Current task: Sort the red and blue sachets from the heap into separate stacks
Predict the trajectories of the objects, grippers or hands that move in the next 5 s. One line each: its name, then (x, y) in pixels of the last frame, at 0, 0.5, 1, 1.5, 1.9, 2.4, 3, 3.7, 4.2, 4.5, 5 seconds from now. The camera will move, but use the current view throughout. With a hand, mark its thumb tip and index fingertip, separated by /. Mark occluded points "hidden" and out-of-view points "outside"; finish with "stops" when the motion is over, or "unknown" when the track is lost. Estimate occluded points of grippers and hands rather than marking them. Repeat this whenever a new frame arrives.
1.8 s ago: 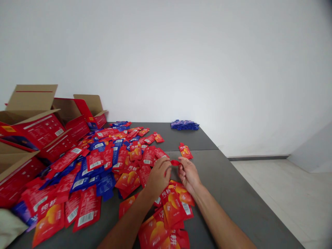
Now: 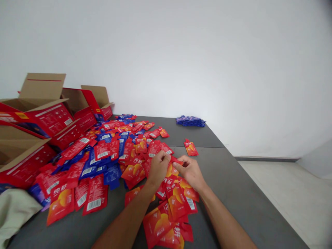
red sachet with orange fruit print: (173, 167) (174, 167) (176, 166) (181, 166) (178, 163) (175, 154) (186, 147) (189, 146) stops
left hand: (169, 155)/(168, 162) (174, 158)/(172, 164) (177, 162)/(174, 166) (173, 166)/(172, 165) (165, 154)/(162, 154) (178, 160)/(177, 161) (185, 151)/(182, 147) (188, 152)/(186, 151) (175, 152)/(173, 150) (167, 153)/(170, 151) (160, 154)/(161, 153)
right hand: (174, 163)/(177, 166) (178, 159)/(178, 158) (182, 158)/(183, 163) (186, 155)/(187, 160) (184, 156)/(186, 163) (182, 155)/(181, 161) (195, 157)/(191, 148) (191, 157)/(190, 150) (186, 157)/(183, 151) (182, 160)/(178, 156) (174, 164)/(171, 156)

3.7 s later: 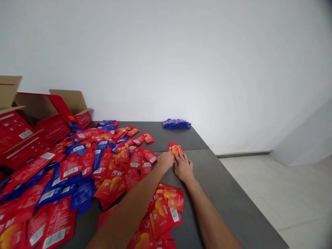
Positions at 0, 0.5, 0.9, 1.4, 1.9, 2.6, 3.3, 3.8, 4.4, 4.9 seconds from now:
red sachet with orange fruit print: (150, 156) (150, 156) (148, 154) (148, 162) (154, 156) (151, 166) (150, 182) (152, 166) (163, 157) (169, 153)
left hand: (173, 157)/(171, 156) (159, 158)/(157, 156) (150, 161)/(154, 158) (141, 163)/(143, 162) (153, 170)/(153, 161) (152, 167)/(149, 169) (147, 164)/(146, 172) (152, 167)/(150, 166) (151, 169)/(152, 162) (152, 174)/(157, 171)
right hand: (176, 162)/(175, 154) (170, 163)/(167, 157) (166, 167)/(161, 163) (156, 173)/(154, 163) (160, 166)/(161, 159) (155, 173)/(159, 170) (154, 171)/(156, 177) (152, 174)/(155, 180) (165, 163)/(165, 168) (169, 157)/(169, 165)

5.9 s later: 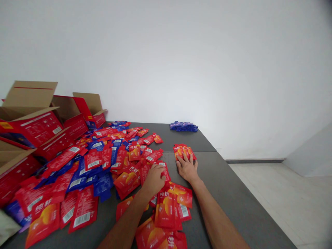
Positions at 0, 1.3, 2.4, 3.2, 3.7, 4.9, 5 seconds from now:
red sachet with orange fruit print: (164, 171) (166, 169) (169, 167) (167, 165) (170, 174) (162, 180) (160, 177)
left hand: (163, 176)/(167, 173) (160, 162)/(162, 165) (167, 165)/(164, 171) (171, 173)/(168, 170) (171, 172)/(168, 170) (159, 161)/(159, 165) (156, 158)/(155, 163)
right hand: (178, 162)/(178, 156) (175, 162)/(172, 165) (172, 161)/(176, 170) (173, 163)/(169, 169) (172, 163)/(173, 170) (166, 166)/(165, 171) (160, 176)/(161, 177)

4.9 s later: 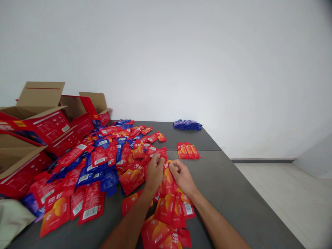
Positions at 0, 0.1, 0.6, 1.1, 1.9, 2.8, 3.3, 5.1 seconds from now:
red sachet with orange fruit print: (167, 178) (164, 175) (168, 157) (177, 153) (177, 150) (182, 150) stops
red sachet with orange fruit print: hidden hidden (161, 207) (161, 207) (161, 207) (161, 207) (169, 195) (170, 168)
left hand: (163, 159)/(163, 163) (160, 157)/(159, 161) (166, 166)/(166, 162) (166, 168)/(169, 164) (166, 170)/(170, 167) (168, 178)/(169, 170) (163, 172)/(167, 171) (168, 163)/(165, 168)
right hand: (170, 165)/(169, 169) (165, 173)/(166, 175) (170, 164)/(172, 169) (179, 156)/(177, 158) (174, 163)/(175, 155) (176, 172)/(171, 172) (171, 182)/(167, 177) (172, 162)/(173, 169)

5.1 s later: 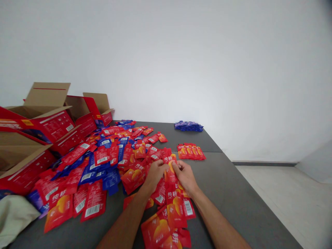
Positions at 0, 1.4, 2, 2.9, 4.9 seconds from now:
red sachet with orange fruit print: (171, 168) (177, 152) (179, 151) stops
red sachet with orange fruit print: (158, 155) (158, 155) (158, 155) (157, 151) (173, 162)
left hand: (168, 164)/(166, 168) (165, 166)/(168, 163) (163, 164)/(167, 161) (152, 150)/(154, 151) (170, 166)/(169, 162)
right hand: (173, 162)/(174, 169) (173, 164)/(172, 158) (178, 162)/(176, 156) (176, 161)/(171, 158) (182, 158)/(179, 160)

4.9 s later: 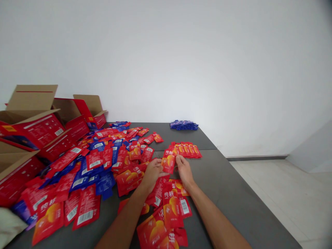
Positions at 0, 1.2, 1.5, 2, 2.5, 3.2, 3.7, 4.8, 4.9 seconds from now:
red sachet with orange fruit print: (168, 162) (168, 151) stops
red sachet with orange fruit print: (156, 194) (156, 194) (156, 194) (156, 194) (156, 194) (159, 194) (161, 182) (166, 183) (166, 185)
left hand: (166, 166)/(165, 162) (166, 156)/(165, 150) (164, 155)/(166, 152) (165, 156)/(168, 154) (164, 173)/(164, 173) (163, 173)/(162, 177) (164, 165)/(164, 170) stops
right hand: (177, 157)/(174, 159) (174, 165)/(173, 157) (174, 165)/(173, 158) (174, 165)/(174, 157) (176, 166)/(173, 167) (167, 173)/(165, 176) (168, 163)/(167, 165) (167, 164)/(168, 170) (168, 163)/(169, 171)

